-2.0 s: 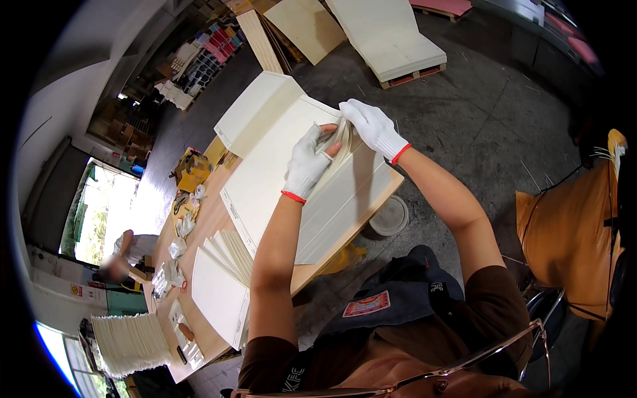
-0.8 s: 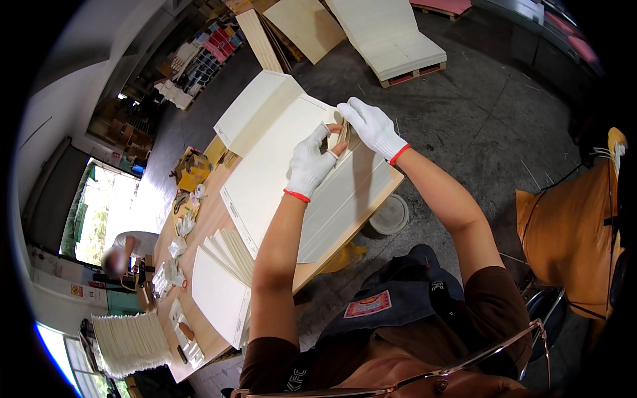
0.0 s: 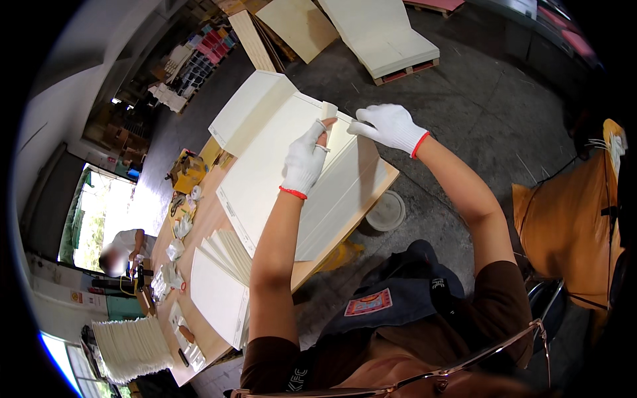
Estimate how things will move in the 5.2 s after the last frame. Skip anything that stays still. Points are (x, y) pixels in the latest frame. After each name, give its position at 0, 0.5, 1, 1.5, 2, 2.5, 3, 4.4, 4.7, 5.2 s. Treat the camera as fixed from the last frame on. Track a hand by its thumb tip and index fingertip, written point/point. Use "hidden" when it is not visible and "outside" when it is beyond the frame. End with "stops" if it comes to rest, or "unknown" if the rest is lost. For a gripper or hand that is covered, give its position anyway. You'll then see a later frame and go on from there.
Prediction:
left hand: (325, 133)/(331, 117) (336, 141)/(334, 127) (339, 144)/(335, 124) (333, 142)/(330, 119) (331, 138)/(329, 122) (330, 137)/(328, 119) (336, 141)/(333, 124) (339, 147)/(341, 123) (335, 145)/(331, 132) (334, 140)/(330, 125)
right hand: (353, 127)/(368, 123) (339, 106)/(345, 112) (342, 107)/(348, 114) (346, 133)/(364, 123) (337, 107)/(342, 114) (341, 108)/(347, 114) (342, 106)/(346, 111) (355, 103)/(362, 103) (347, 137)/(365, 125) (340, 109)/(343, 115)

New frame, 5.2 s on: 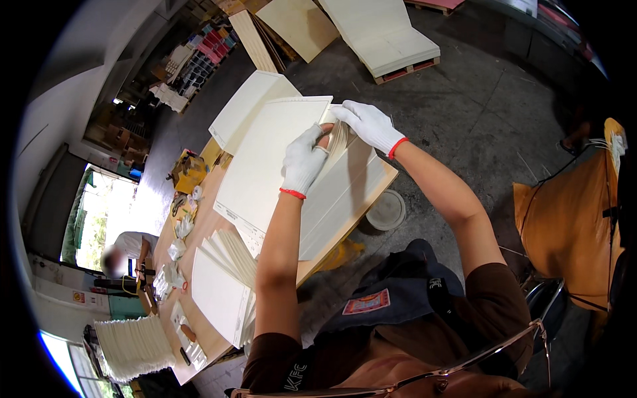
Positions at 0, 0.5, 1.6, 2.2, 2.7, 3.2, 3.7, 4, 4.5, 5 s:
bunch of white paper sheets: (271, 160) (271, 160) (271, 160) (266, 160) (281, 179) (231, 249) (211, 299) (212, 297) (216, 292) (216, 292)
left hand: (332, 140)/(328, 126) (330, 137)/(327, 124) (335, 143)/(335, 129) (327, 149)/(324, 132) (278, 249)/(297, 230) (264, 302)/(255, 292) (236, 313)/(234, 312) (245, 320)/(246, 317) (303, 242)/(298, 227) (321, 144)/(320, 138)
right hand: (337, 109)/(341, 116) (341, 110)/(343, 115) (341, 109)/(345, 114) (330, 123)/(330, 142) (355, 153)/(352, 158) (294, 171)/(293, 175) (236, 289)/(253, 282) (247, 287)/(255, 291) (354, 138)/(357, 142) (339, 134)/(357, 119)

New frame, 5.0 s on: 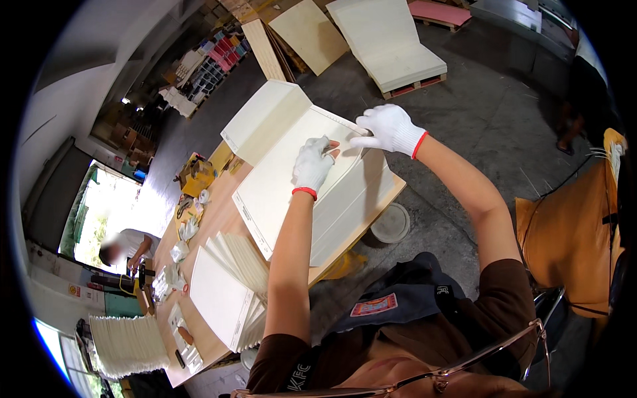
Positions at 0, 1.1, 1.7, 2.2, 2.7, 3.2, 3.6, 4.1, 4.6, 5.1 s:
left hand: (334, 152)/(333, 147) (345, 157)/(341, 141) (345, 155)/(343, 140) (348, 155)/(343, 138) (351, 158)/(345, 142) (349, 159)/(351, 136) (345, 146)/(342, 130) (349, 157)/(344, 142) stops
right hand: (352, 143)/(370, 129) (349, 118)/(354, 125) (349, 119)/(355, 125) (350, 119)/(356, 126) (350, 121)/(357, 126) (364, 139)/(381, 140) (354, 141)/(367, 131) (353, 121)/(356, 127) stops

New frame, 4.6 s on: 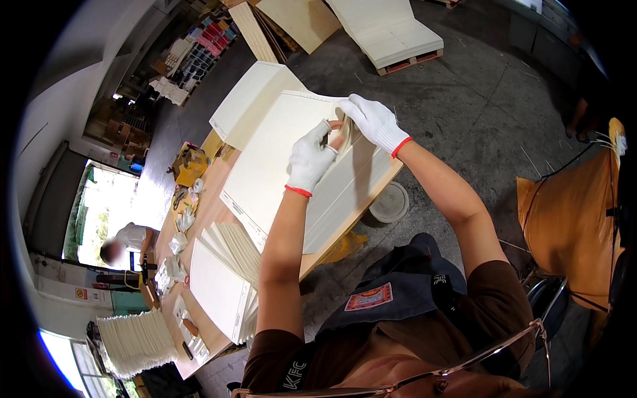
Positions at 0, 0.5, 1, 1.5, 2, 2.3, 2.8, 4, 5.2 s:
right hand: (344, 103)/(347, 107) (345, 103)/(348, 107) (346, 101)/(348, 106) (344, 103)/(349, 108) (356, 117)/(372, 117) (350, 130)/(366, 116) (344, 104)/(347, 109) (346, 105)/(347, 108) (351, 102)/(355, 104)

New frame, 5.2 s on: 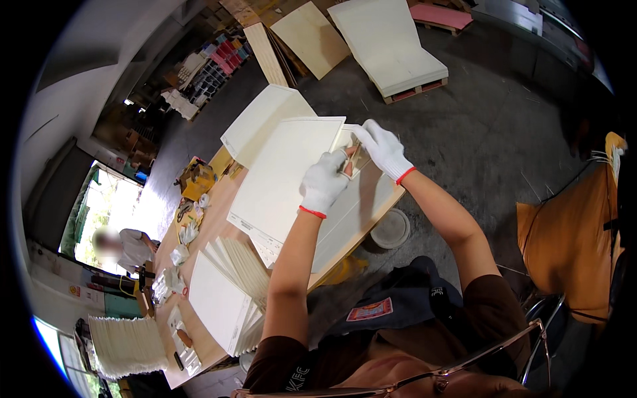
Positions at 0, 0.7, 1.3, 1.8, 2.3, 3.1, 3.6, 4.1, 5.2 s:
bunch of white paper sheets: (285, 177) (299, 196) (210, 271) (215, 301) stops
bunch of white paper sheets: hidden hidden (258, 219) (258, 219) (258, 219) (293, 185) (294, 180) stops
left hand: (350, 167)/(349, 148) (295, 262)/(312, 247) (250, 325)/(247, 316) (236, 325)/(238, 322) (259, 345)/(255, 337) (337, 165)/(337, 158) (342, 166)/(341, 150) (343, 165)/(338, 148) (350, 170)/(344, 156)
right hand: (358, 129)/(362, 131) (371, 177)/(362, 175) (259, 240)/(264, 239) (238, 294)/(251, 295) (294, 302)/(291, 304) (353, 156)/(364, 141) (348, 130)/(356, 141) stops

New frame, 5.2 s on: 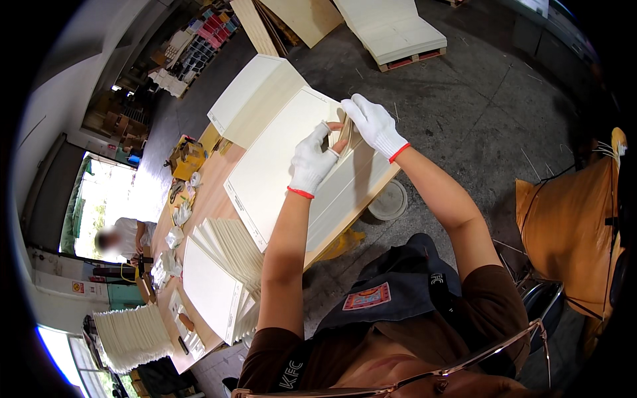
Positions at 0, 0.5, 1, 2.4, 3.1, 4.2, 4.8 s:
right hand: (346, 104)/(352, 110) (343, 102)/(356, 114) (359, 111)/(376, 117) (346, 105)/(350, 108) (348, 105)/(352, 109) (349, 104)/(357, 111) (357, 130)/(374, 126)

